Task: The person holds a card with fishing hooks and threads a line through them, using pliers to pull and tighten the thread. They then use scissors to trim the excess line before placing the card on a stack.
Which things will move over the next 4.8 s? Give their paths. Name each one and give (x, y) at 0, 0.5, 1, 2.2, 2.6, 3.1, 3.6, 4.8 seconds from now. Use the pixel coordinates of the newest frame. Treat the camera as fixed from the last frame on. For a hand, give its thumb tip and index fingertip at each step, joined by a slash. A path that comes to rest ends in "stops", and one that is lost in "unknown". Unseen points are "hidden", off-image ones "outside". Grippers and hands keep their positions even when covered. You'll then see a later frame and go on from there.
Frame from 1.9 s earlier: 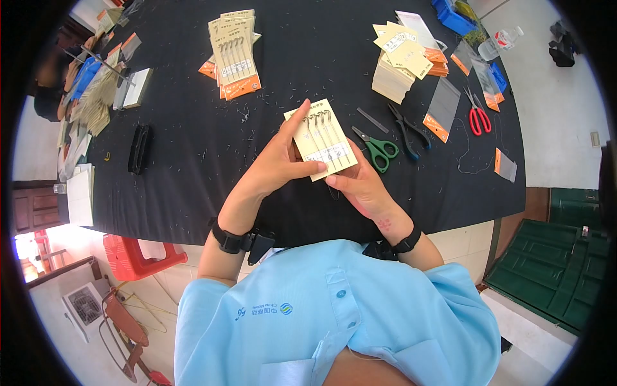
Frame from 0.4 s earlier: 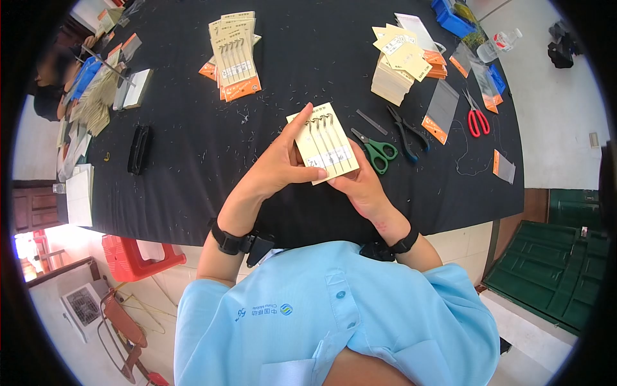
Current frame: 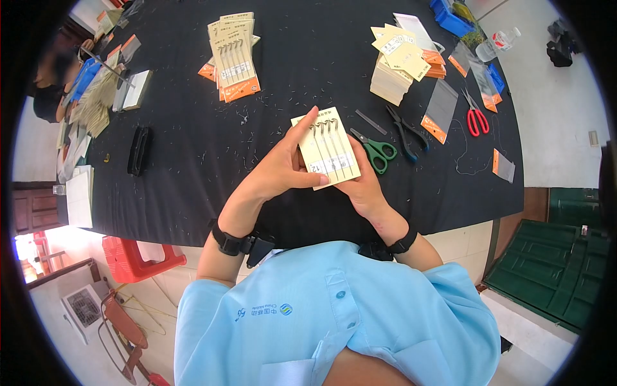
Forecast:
cream card with fishing hooks: (326, 148) (328, 154) (305, 134) (311, 134) (316, 128) stops
left hand: (325, 183)/(318, 112) (326, 190)/(323, 113) (310, 171)/(293, 97) (315, 165)/(302, 98) (308, 157)/(296, 99) (275, 114)/(249, 94) (280, 117)/(278, 101) (309, 136)/(308, 119)
right hand: (328, 174)/(337, 132) (326, 172)/(336, 134) (351, 178)/(352, 140) (338, 145)/(336, 128) (341, 141)/(340, 126) (342, 142)/(343, 128) (348, 134)/(348, 126) (344, 138)/(344, 130)

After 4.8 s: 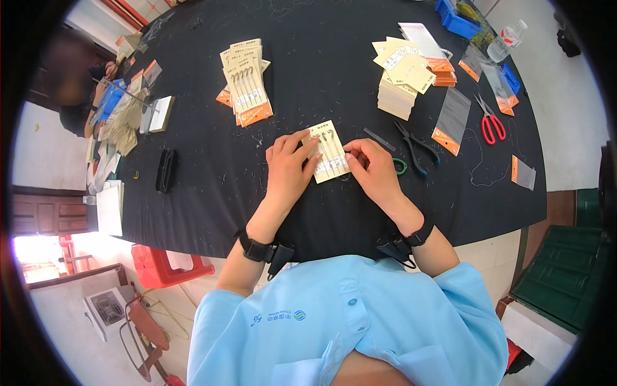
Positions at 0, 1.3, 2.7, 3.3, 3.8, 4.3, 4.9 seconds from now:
right hand: (349, 158)/(349, 150) (316, 136)/(316, 132) (321, 133)/(317, 130) (323, 135)/(322, 132) (325, 134)/(323, 131) (331, 127)/(329, 125) (333, 130)/(332, 127)

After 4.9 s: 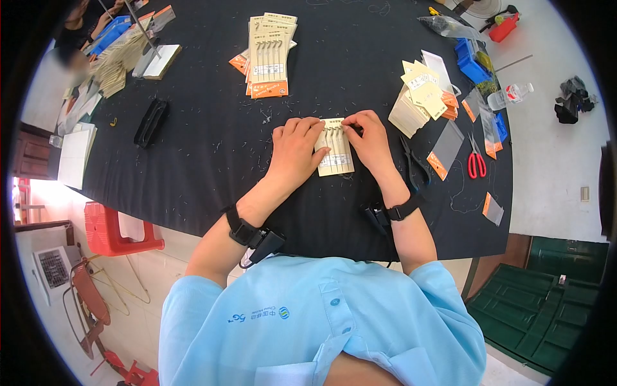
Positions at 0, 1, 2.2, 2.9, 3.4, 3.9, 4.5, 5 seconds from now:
thin fishing line: hidden hidden hidden (341, 14) outside (417, 32) (364, 160) (359, 175)
right hand: (348, 128)/(346, 125) (388, 136)/(385, 132) (393, 142)/(395, 137) (382, 145)/(387, 137) (388, 145)/(391, 140) (396, 144)/(395, 138) (385, 159)/(355, 146) (385, 147)/(367, 140)

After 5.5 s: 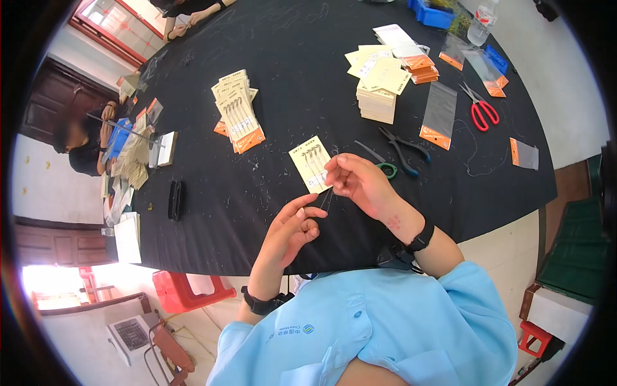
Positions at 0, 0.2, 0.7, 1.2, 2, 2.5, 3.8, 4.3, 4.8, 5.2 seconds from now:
thin fishing line: (328, 197) (330, 209) (329, 215) (327, 216) (331, 190) (335, 178) (327, 196) (326, 196) (325, 197) (330, 211)
left hand: (298, 209)/(317, 201) (304, 208)/(316, 198) (323, 181)/(330, 170) (306, 173)/(309, 166) (294, 170)/(296, 156) (307, 175)/(313, 162) (312, 177)/(311, 165) (315, 182)/(313, 177) stops
right hand: (343, 157)/(329, 166) (340, 164)/(331, 181) (334, 177)/(328, 195) (325, 182)/(321, 199) (339, 156)/(328, 162) (359, 142)/(346, 144) (327, 183)/(326, 178) (324, 186)/(323, 182) (321, 192)/(319, 193) (321, 194)/(320, 198)

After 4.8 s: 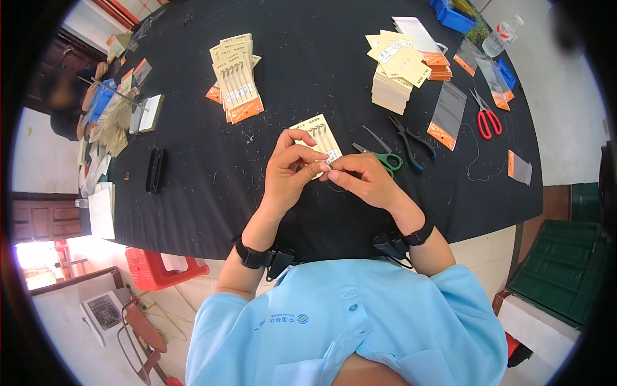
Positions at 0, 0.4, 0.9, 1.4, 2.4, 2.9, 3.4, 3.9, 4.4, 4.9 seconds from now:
thin fishing line: (334, 183) (337, 199) (337, 189) (339, 188) (340, 187) (339, 187) (337, 171) (335, 160) stops
right hand: (330, 177)/(326, 177) (330, 179)/(326, 183) (334, 170)/(328, 171) (335, 168)/(328, 169) (339, 161)/(337, 163) (339, 165)/(338, 166) (335, 165)/(340, 157) stops

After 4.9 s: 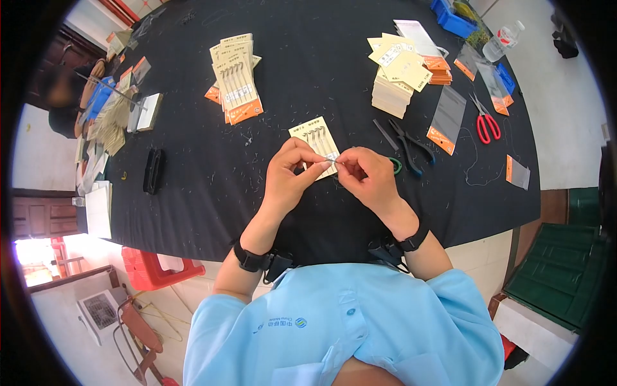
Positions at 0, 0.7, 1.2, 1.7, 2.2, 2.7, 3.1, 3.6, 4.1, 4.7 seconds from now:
thin fishing line: (334, 163) (334, 163) (333, 163) (333, 163) (333, 162) (338, 181) (340, 187) (340, 190) stops

